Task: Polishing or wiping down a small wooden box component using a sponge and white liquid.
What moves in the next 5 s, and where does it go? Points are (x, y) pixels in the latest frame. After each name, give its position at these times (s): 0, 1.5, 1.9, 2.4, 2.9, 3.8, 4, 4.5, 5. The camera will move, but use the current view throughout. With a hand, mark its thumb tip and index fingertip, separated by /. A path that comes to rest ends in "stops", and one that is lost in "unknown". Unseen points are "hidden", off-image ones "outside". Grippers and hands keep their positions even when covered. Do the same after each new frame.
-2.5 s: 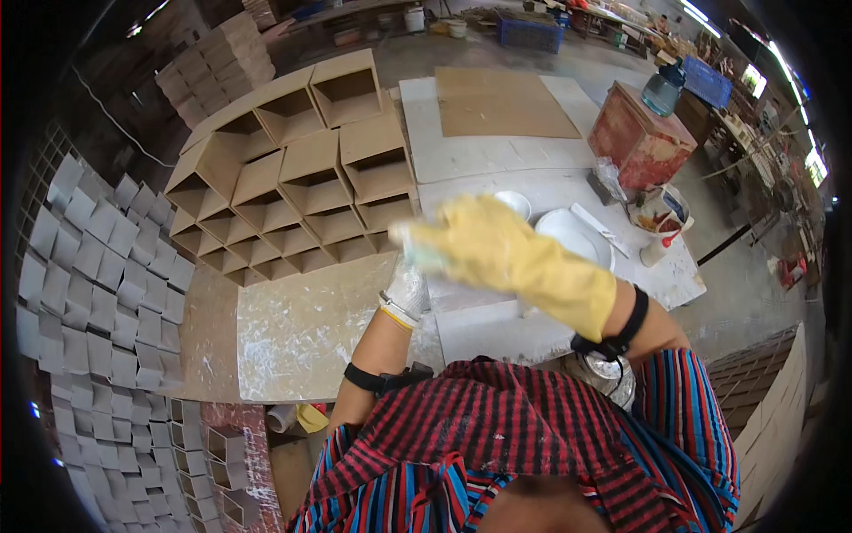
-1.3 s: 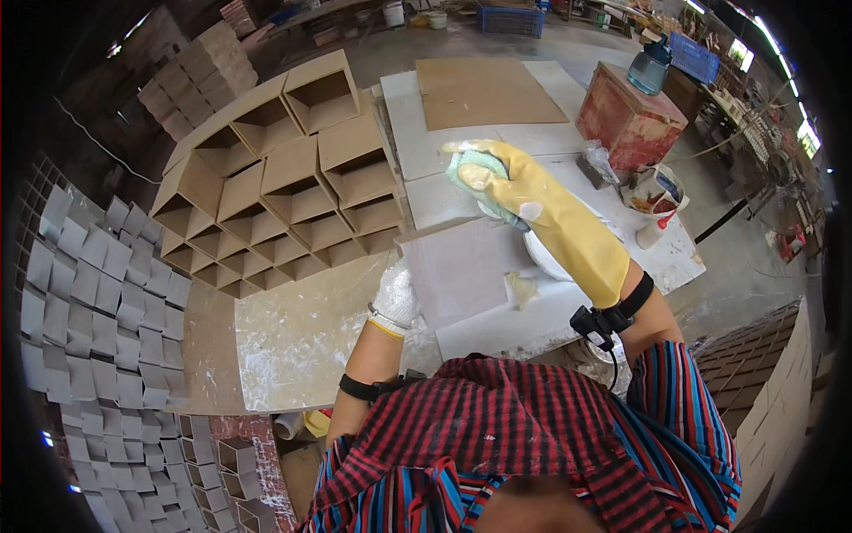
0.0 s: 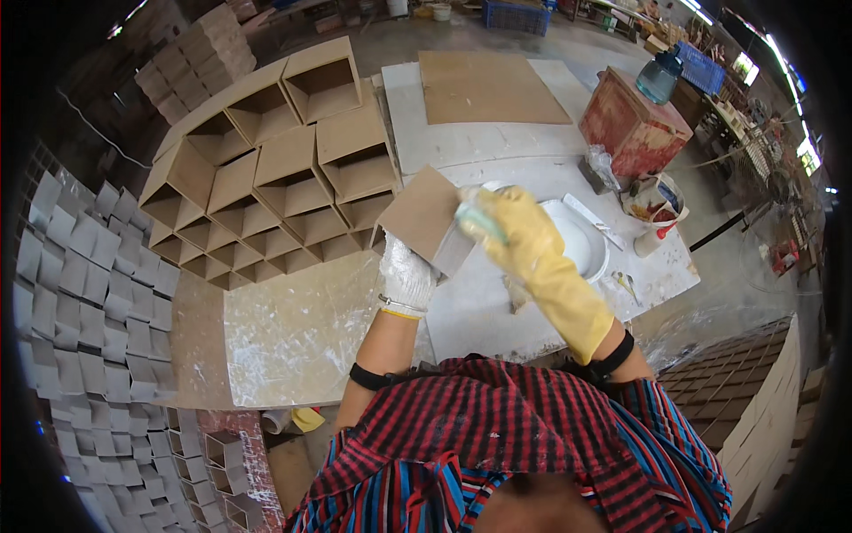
small wooden box: (429, 221) (462, 261) (460, 263) (454, 270) (434, 249) (451, 252) (435, 266) (416, 234) (421, 227)
green cloth sponge: (479, 221) (456, 191) (435, 195) (427, 215) (412, 315) (486, 191) (461, 210) (413, 298) (482, 228)
left hand: (390, 214)/(419, 198) (414, 223)/(441, 220) (414, 223)/(447, 220) (409, 230)/(442, 228) (405, 233)/(439, 231) (422, 253)/(442, 238) (403, 251)/(425, 234) (371, 247)/(404, 230) (377, 225)/(404, 205)
right hand: (460, 243)/(454, 216) (450, 195)/(440, 167) (428, 221)/(414, 193) (432, 231)/(397, 203) (419, 299)/(388, 270) (482, 174)/(466, 157) (452, 201)/(438, 177) (413, 291)/(407, 273) (461, 243)/(456, 215)

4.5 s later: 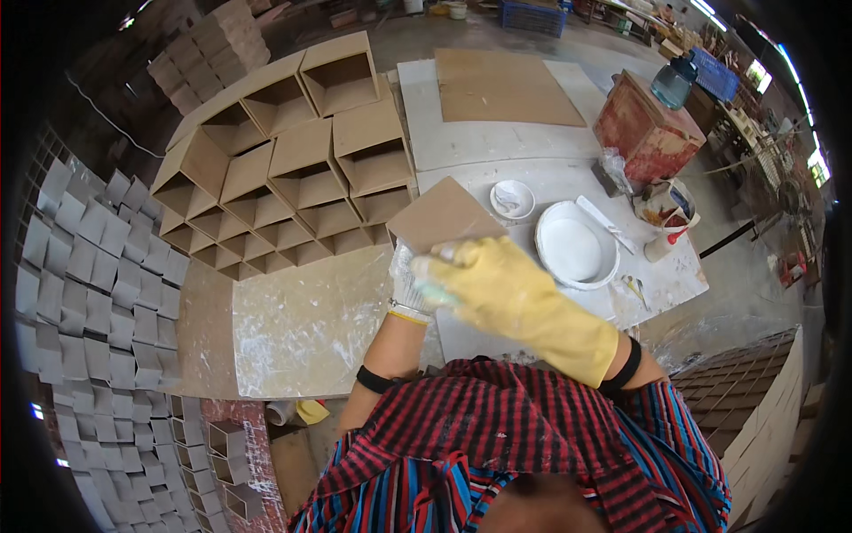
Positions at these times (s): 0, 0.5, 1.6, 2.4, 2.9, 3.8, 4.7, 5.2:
small wooden box: (442, 227) (446, 220) (465, 246) (474, 263) (461, 269) (443, 259) (447, 261) (471, 249)
green cloth sponge: (437, 289) (508, 225) (495, 179) (450, 229) (455, 244) (472, 285) (466, 291) (517, 194)
left hand: (396, 236)/(431, 221) (403, 215)/(430, 197) (429, 229)/(450, 223) (435, 222)/(463, 219) (416, 225)/(457, 226) (413, 231)/(449, 229) (409, 230)/(455, 229) (440, 244)/(461, 232)
right hand: (437, 282)/(432, 264) (487, 238)/(484, 210) (478, 202)/(471, 171) (444, 236)/(426, 212) (442, 250)/(427, 222) (470, 284)/(447, 266) (469, 275)/(444, 250) (513, 179)/(501, 160)

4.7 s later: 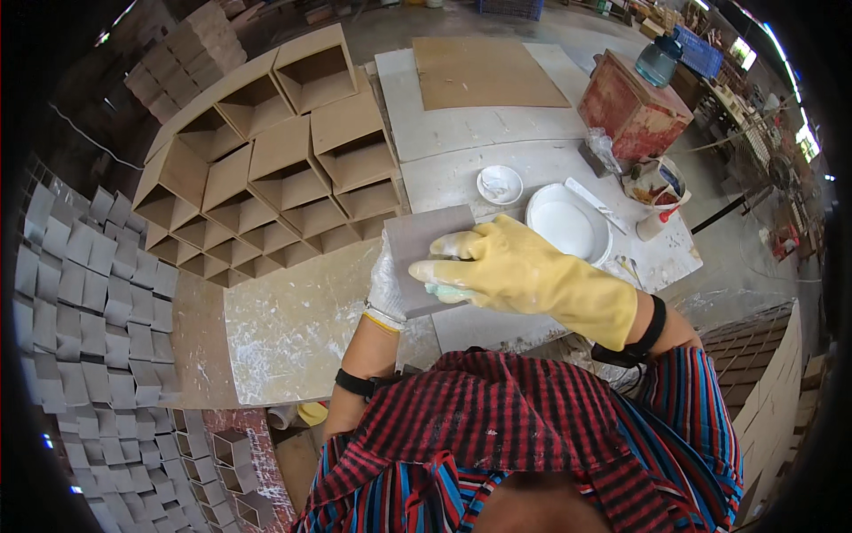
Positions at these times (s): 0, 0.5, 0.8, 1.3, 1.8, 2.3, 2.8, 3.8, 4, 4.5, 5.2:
small wooden box: (429, 256) (453, 241) (439, 238) (426, 221) (416, 213) (442, 235) (433, 233) (461, 253) (462, 259) (472, 262) (436, 257)
green cloth sponge: (450, 288) (494, 181) (482, 194) (484, 215) (443, 268) (471, 184) (470, 260) (418, 213) (409, 231) (426, 164) (462, 250)
left hand: (386, 228)/(434, 222) (419, 240)/(440, 225) (400, 227)/(426, 209) (381, 214)/(412, 190) (376, 215)/(402, 191) (397, 212)/(433, 194) (409, 213)/(439, 200) (401, 216)/(435, 211) (402, 219)/(436, 219) (416, 216)/(450, 216) (398, 233)/(434, 225)
right hand: (451, 271)/(422, 247) (488, 165)/(474, 146) (476, 204)/(466, 171) (462, 226)/(456, 203) (443, 263)/(431, 237) (468, 210)/(454, 176) (457, 248)/(439, 226) (413, 220)/(399, 191) (416, 246)/(388, 228) (428, 192)/(401, 165) (458, 250)/(427, 224)

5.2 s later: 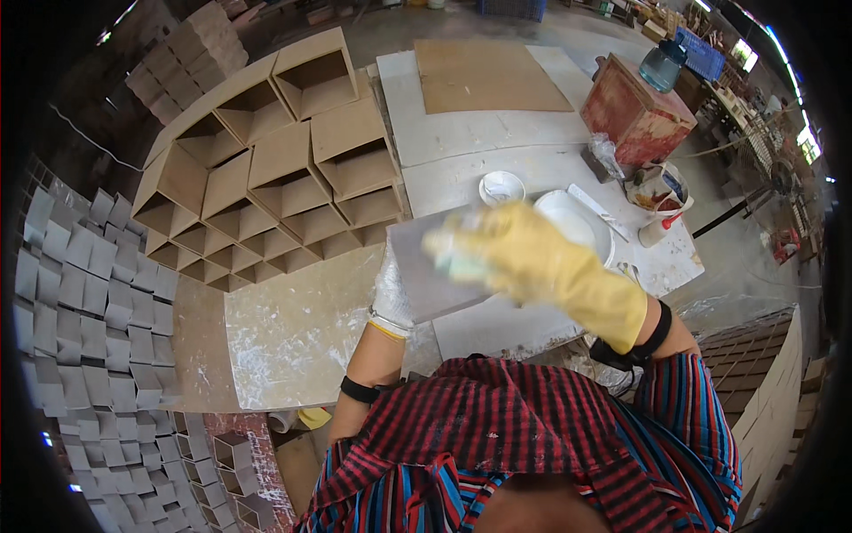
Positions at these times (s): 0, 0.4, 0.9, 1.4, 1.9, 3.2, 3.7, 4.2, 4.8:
small wooden box: (437, 266) (439, 275) (427, 275) (323, 315) (241, 369) (204, 439) (211, 424) (220, 432) (230, 443)
green cloth sponge: (463, 264) (481, 180) (496, 207) (473, 275) (430, 296) (213, 410) (218, 379) (157, 401) (170, 440)
left hand: (398, 242)/(435, 234) (384, 254)/(420, 240) (405, 291)/(405, 260) (329, 333)/(329, 314) (272, 389)/(252, 338) (203, 448)/(208, 433) (212, 433)/(205, 420) (221, 437)/(208, 421) (227, 445)/(218, 423)
right hand: (459, 263)/(428, 237) (473, 180)/(465, 154) (494, 194)/(485, 171) (469, 249)/(465, 233) (419, 273)/(414, 260) (192, 392)/(192, 391) (199, 354)/(190, 360) (147, 401)/(134, 373) (173, 441)/(144, 434)

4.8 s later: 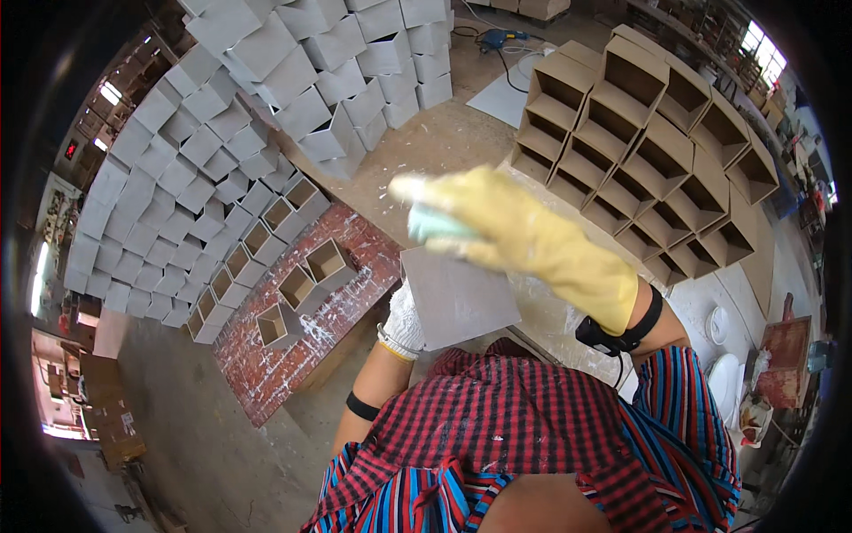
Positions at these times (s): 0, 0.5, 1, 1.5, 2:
small wooden box: (459, 290) (420, 260) (432, 275) (441, 268) (421, 260)
green cloth sponge: (441, 225) (500, 163) (446, 141) (481, 207) (514, 191)
left hand: (461, 291)/(464, 259) (382, 242)/(407, 221) (398, 255)/(422, 232) (414, 263)/(435, 241) (422, 264)/(424, 238)
right hand: (433, 228)/(404, 177) (489, 176)/(489, 114) (445, 160)/(425, 96) (493, 188)/(483, 165) (529, 171)/(511, 150)

